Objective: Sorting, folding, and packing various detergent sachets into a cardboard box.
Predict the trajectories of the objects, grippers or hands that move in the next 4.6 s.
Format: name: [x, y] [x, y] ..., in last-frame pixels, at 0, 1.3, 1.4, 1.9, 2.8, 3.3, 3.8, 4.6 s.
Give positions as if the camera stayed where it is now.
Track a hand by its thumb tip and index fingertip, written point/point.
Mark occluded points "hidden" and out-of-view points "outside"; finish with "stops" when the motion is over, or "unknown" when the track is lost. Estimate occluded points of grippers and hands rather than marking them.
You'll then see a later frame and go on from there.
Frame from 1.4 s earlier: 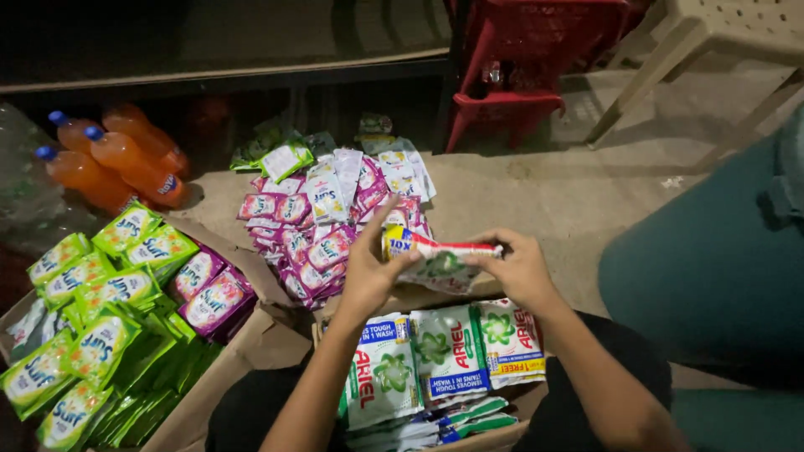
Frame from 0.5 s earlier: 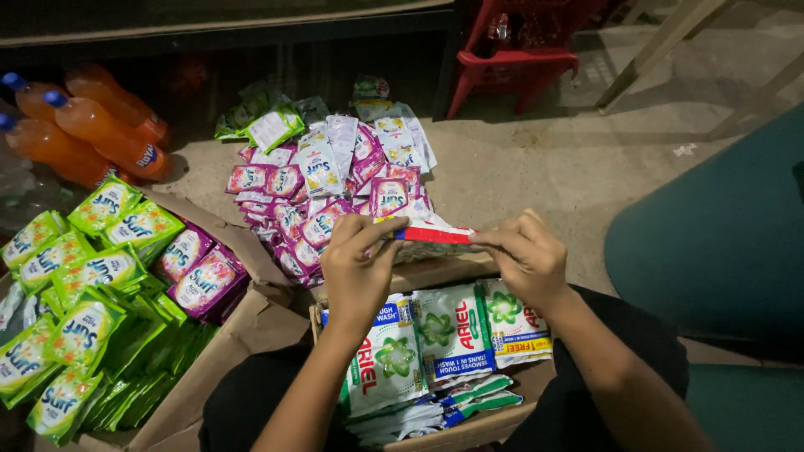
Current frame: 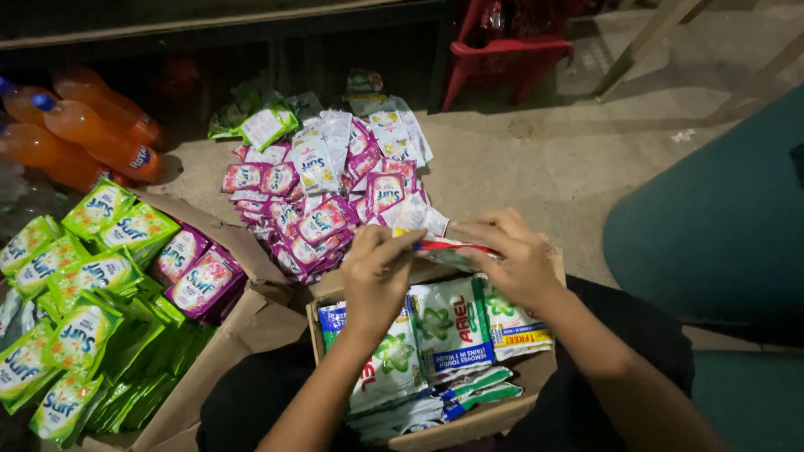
red and white Ariel sachet strip: [442, 249] [436, 255] [436, 257] [436, 257] [444, 247] [415, 233] [453, 247] [449, 244]
left hand: [411, 254]/[416, 229] [426, 261]/[420, 240] [435, 265]/[428, 248] [425, 262]/[431, 253] [417, 252]/[417, 243] [384, 238]/[384, 226] [425, 267]/[431, 259] [418, 224]/[416, 212]
right hand: [465, 250]/[457, 228] [456, 254]/[453, 247] [453, 257]/[448, 249] [447, 260]/[442, 251] [473, 249]/[488, 243] [521, 225]/[532, 213] [461, 216]/[437, 240] [485, 216]/[479, 202]

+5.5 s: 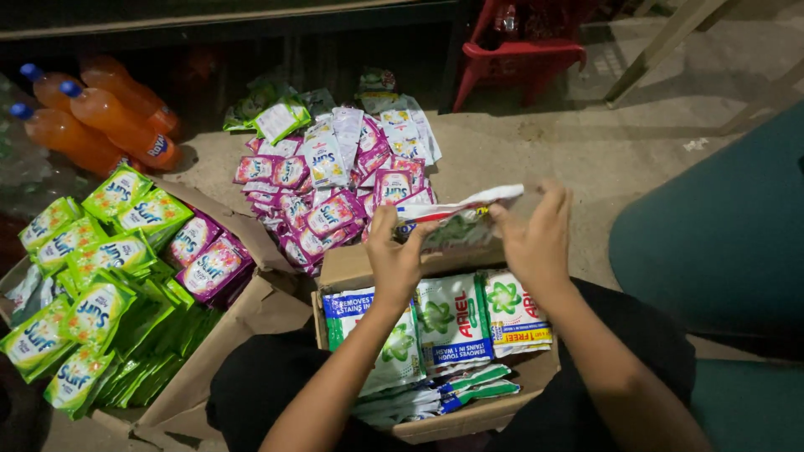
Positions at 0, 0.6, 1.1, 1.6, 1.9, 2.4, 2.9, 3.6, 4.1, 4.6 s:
red and white Ariel sachet strip: [457, 221] [437, 221] [435, 221] [439, 234] [452, 243] [443, 265] [445, 280] [459, 282] [454, 275] [447, 268]
left hand: [432, 224]/[405, 230] [433, 226]/[411, 229] [426, 224]/[399, 233] [383, 210]/[387, 216] [392, 224]/[435, 240] [385, 179]/[416, 173] [404, 239]/[416, 221] [454, 317]/[444, 278] [453, 293]/[449, 282] [449, 284]/[449, 273]
right hand: [494, 209]/[530, 184] [446, 219]/[440, 211] [437, 229]/[436, 212] [456, 212]/[454, 206] [488, 240]/[476, 236] [476, 371]/[455, 368] [486, 316]/[477, 302] [473, 284]/[466, 246] [471, 277]/[461, 250] [465, 270]/[462, 248]

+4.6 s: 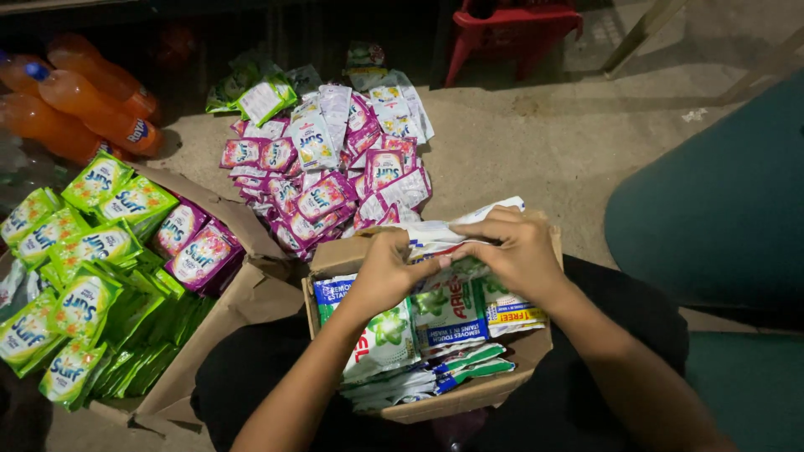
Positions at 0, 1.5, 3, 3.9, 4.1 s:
red and white Ariel sachet strip: [442, 249] [446, 269] [433, 254] [440, 269] [442, 270]
left hand: [444, 265]/[444, 254] [342, 173]/[404, 164] [421, 246]/[423, 247] [404, 249]/[426, 225] [407, 243]/[423, 226]
right hand: [461, 250]/[458, 227] [536, 317]/[516, 318] [451, 262]/[454, 258] [463, 257]/[466, 254] [465, 257]/[467, 254]

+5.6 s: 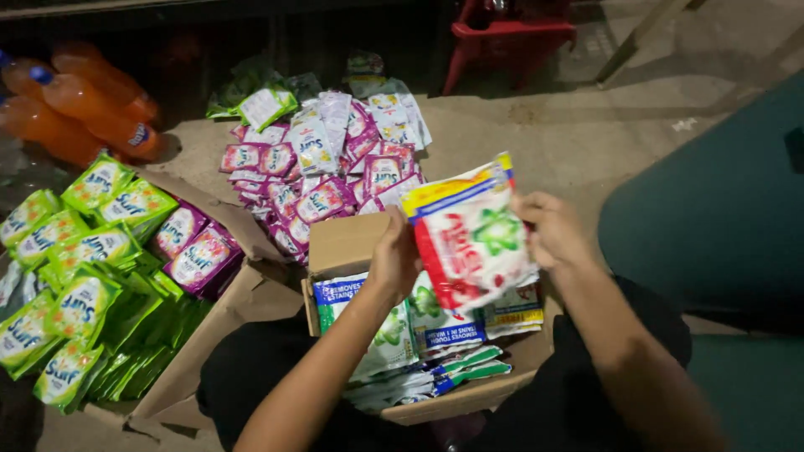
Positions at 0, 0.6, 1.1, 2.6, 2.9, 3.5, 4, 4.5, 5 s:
red and white Ariel sachet strip: [470, 236] [442, 249] [436, 244] [509, 283] [519, 275] [520, 278] [509, 283] stops
left hand: [389, 206]/[442, 204] [430, 225]/[393, 194] [429, 231]/[381, 185] [490, 300]/[471, 258] [456, 305]/[455, 259] [451, 299]/[449, 258] [410, 202]/[401, 196] [332, 183]/[305, 172] [344, 182]/[333, 175]
right hand: [516, 204]/[514, 206] [474, 215]/[455, 210] [463, 217]/[430, 228] [523, 263]/[547, 232] [481, 294]/[482, 246] [476, 293]/[479, 247] [453, 191]/[451, 184] [361, 177]/[366, 179] [330, 172]/[343, 157]

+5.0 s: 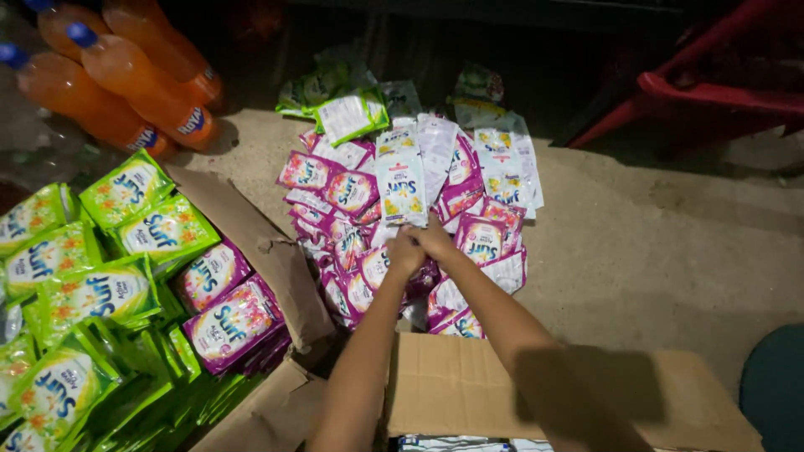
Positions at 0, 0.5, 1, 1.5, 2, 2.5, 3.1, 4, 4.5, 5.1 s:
pale blue-white Surf sachet strip: [410, 173] [409, 184] [488, 328] [560, 318] outside outside outside outside outside outside
left hand: [420, 241]/[407, 226] [402, 231]/[399, 223] [397, 210]/[442, 231] [540, 126]/[469, 44] outside outside outside outside [585, 390]/[648, 443] outside
right hand: [408, 228]/[426, 208] [419, 224]/[425, 217] [530, 350]/[507, 330] outside outside outside/[701, 437] outside outside outside outside

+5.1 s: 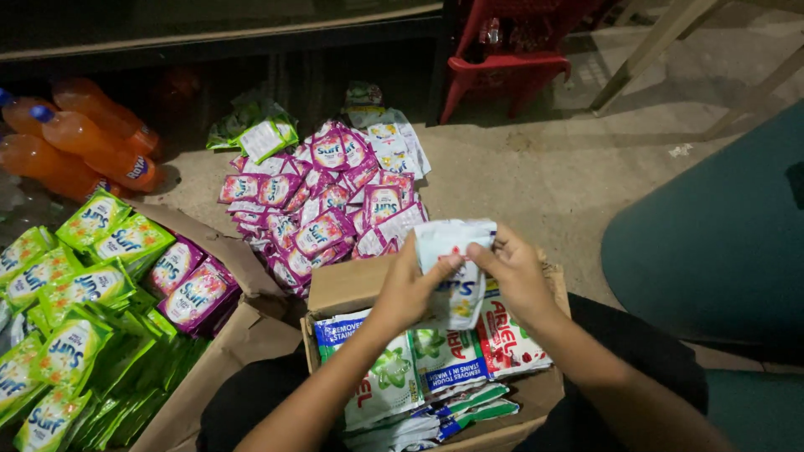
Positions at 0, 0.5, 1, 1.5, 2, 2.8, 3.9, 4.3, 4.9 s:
pale blue-white Surf sachet strip: [454, 266] [452, 258] [446, 261] [441, 250] [441, 236] [432, 321] [460, 250] [453, 243] [454, 245]
left hand: [454, 254]/[445, 233] [458, 259]/[439, 245] [455, 258]/[436, 248] [452, 249]/[412, 230] [441, 234]/[415, 220] [379, 202]/[424, 212] [424, 276]/[450, 250] [463, 286]/[456, 245] [462, 270]/[462, 246]
right hand: [475, 249]/[468, 234] [475, 243]/[471, 235] [467, 249]/[460, 235] [468, 249]/[466, 237] [454, 245]/[455, 225] [454, 407]/[442, 364] [488, 263]/[492, 210] [481, 261]/[485, 230] [476, 258]/[487, 232]

